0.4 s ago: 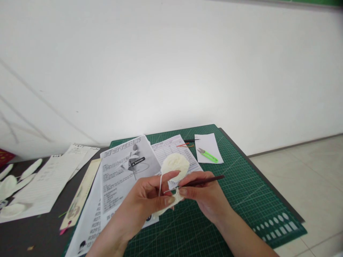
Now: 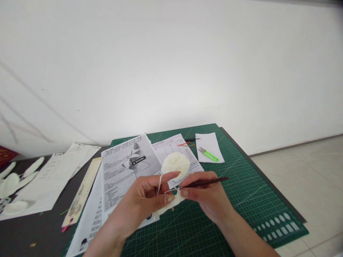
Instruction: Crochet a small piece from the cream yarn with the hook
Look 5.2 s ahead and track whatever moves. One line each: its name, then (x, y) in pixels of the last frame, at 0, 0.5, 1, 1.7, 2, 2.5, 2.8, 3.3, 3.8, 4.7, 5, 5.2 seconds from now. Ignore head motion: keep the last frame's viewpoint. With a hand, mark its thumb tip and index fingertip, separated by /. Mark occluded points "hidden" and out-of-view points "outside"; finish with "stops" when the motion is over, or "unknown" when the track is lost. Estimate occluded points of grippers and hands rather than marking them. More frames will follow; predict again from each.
dark-handled crochet hook: (202, 183) (204, 182) (204, 182) (197, 179) (194, 175) (199, 188) (204, 199) (195, 175) (202, 175) (205, 176) (197, 175) (199, 175)
small cream crocheted piece: (173, 202) (182, 218) (170, 204) (175, 187) (175, 189) (173, 185) (174, 189) (175, 196) (176, 201) stops
left hand: (175, 197)/(178, 177) (166, 215)/(148, 222) (172, 189)/(180, 164) (178, 186)/(175, 161) (181, 188)/(178, 165) (177, 181)/(174, 174) (179, 188)/(176, 164) (179, 195)/(178, 171) (181, 202)/(181, 175) stops
right hand: (180, 196)/(184, 186) (190, 196)/(192, 186) (181, 193)/(185, 185) (186, 177)/(181, 178) (186, 179)/(188, 174) (185, 186)/(184, 183) (188, 192)/(184, 191) (192, 175)/(188, 176) (199, 174)/(196, 179) (200, 176)/(197, 180) (196, 171)/(194, 176) (196, 171)/(195, 178)

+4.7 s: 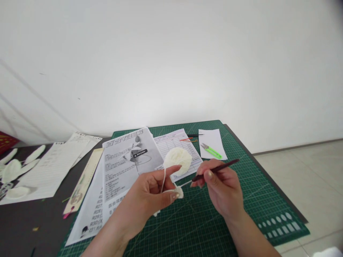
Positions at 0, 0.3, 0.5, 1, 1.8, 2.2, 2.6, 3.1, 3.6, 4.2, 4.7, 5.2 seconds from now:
dark-handled crochet hook: (211, 171) (203, 170) (204, 170) (217, 182) (188, 205) (194, 198) (187, 198) (205, 209) (216, 182) (198, 168) (202, 172) (202, 182)
small cream crocheted piece: (178, 193) (177, 194) (179, 195) (178, 192) (167, 176) (170, 177) (169, 177) (170, 179) (175, 188) (177, 182) (173, 177) (173, 181)
left hand: (182, 194)/(183, 170) (182, 195)/(183, 171) (184, 195)/(183, 169) (184, 191)/(183, 168) (168, 175)/(165, 155) (174, 177)/(169, 156) (172, 174)/(165, 156) (173, 177)/(170, 158) (177, 188)/(172, 195) (180, 183)/(180, 168) (178, 176)/(179, 171) (175, 183)/(174, 158)
right hand: (205, 171)/(202, 175) (201, 166)/(199, 170) (202, 166)/(200, 173) (205, 185)/(199, 186) (186, 206)/(176, 202) (187, 199)/(178, 195) (183, 205)/(174, 199) (190, 198)/(183, 194) (207, 182)/(203, 182) (196, 163)/(192, 166) (195, 170)/(192, 167) (193, 184)/(190, 179)

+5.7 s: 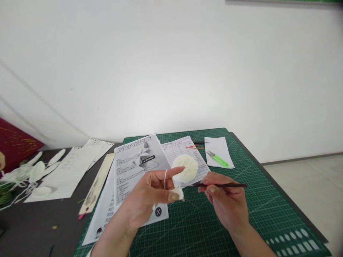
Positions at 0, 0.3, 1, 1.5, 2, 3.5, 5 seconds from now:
dark-handled crochet hook: (214, 186) (215, 186) (218, 188) (203, 174) (202, 174) (209, 191) (201, 199)
small cream crocheted piece: (177, 193) (177, 197) (178, 207) (181, 188) (177, 183) stops
left hand: (181, 197)/(184, 170) (179, 200)/(185, 173) (178, 214)/(187, 186) (185, 191)/(189, 175) (186, 183)/(188, 165) (190, 182)/(178, 158) (189, 180)/(178, 158)
right hand: (209, 188)/(206, 184) (210, 187)/(208, 184) (217, 190)/(213, 191) (202, 170)/(198, 171) (200, 170)/(196, 171) (200, 190)/(198, 184) (197, 198)/(188, 192)

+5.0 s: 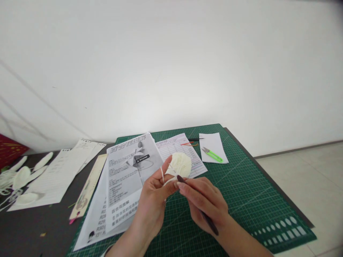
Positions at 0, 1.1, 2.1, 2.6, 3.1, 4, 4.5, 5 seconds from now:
dark-handled crochet hook: (193, 197) (209, 179) (209, 178) (195, 172) (196, 172) (195, 172) (199, 175) (207, 175)
small cream crocheted piece: (171, 181) (167, 189) (166, 195) (171, 187) (170, 184) (171, 190) (171, 198) (172, 200)
left hand: (181, 179)/(171, 156) (175, 193)/(174, 161) (175, 202)/(179, 181) (184, 188)/(179, 162) (181, 183)/(182, 169) (182, 194)/(182, 172) (183, 205)/(185, 203) (182, 205)/(188, 184)
right hand: (189, 196)/(179, 191) (209, 179)/(205, 178) (210, 175)/(206, 176) (195, 170)/(191, 170) (194, 170)/(190, 169) (195, 168)/(192, 173) (200, 169)/(196, 177) (204, 175)/(199, 182)

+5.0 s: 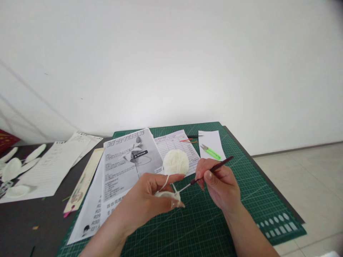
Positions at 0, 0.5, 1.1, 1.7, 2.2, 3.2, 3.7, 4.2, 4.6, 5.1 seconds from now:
dark-handled crochet hook: (208, 172) (200, 207) (194, 210) (188, 208) (203, 208) (196, 168) (194, 170) (198, 188) (199, 184) (196, 184)
small cream crocheted piece: (171, 196) (165, 183) (163, 179) (170, 179) (162, 178) (165, 179) (167, 177) (170, 173) stops
left hand: (182, 201)/(187, 180) (177, 183)/(179, 167) (174, 178)/(176, 162) (176, 175)/(171, 157) (172, 176)/(168, 182) (175, 179)/(180, 162) (178, 177)/(179, 163) (178, 170)/(170, 151) (178, 172)/(165, 146) (178, 174)/(168, 148)
right hand: (205, 172)/(200, 178) (187, 202)/(178, 202) (188, 211)/(174, 199) (181, 203)/(174, 202) (195, 200)/(182, 199) (194, 164)/(190, 166) (193, 164)/(192, 169) (189, 183)/(183, 176) (190, 184)/(187, 178) (189, 183)/(184, 178)

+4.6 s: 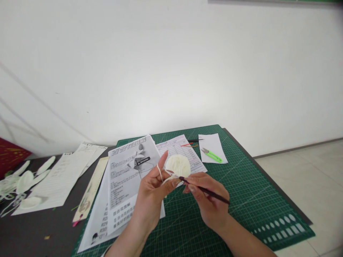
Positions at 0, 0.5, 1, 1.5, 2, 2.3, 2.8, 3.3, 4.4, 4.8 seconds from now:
dark-handled crochet hook: (198, 187) (196, 187) (191, 199) (204, 183) (206, 185) (207, 186) (196, 171) (195, 191) (204, 179) (205, 181)
small cream crocheted piece: (171, 178) (170, 179) (168, 180) (166, 184) (164, 190) (164, 194) (168, 184) (172, 181) (166, 186) (164, 190)
left hand: (179, 176)/(166, 152) (179, 179)/(169, 154) (178, 180)/(175, 157) (173, 187)/(174, 161) (169, 197)/(176, 167) (169, 205)/(177, 174) (178, 187)/(180, 167) (183, 180)/(177, 161) (175, 190)/(174, 162) (169, 199)/(174, 167)
right hand: (190, 188)/(186, 182) (190, 186)/(183, 181) (186, 202)/(179, 194) (201, 187)/(199, 184) (204, 189)/(200, 188) (207, 190)/(202, 188) (196, 167)/(193, 168) (189, 191)/(182, 183) (205, 181)/(203, 180) (207, 184)/(204, 184)

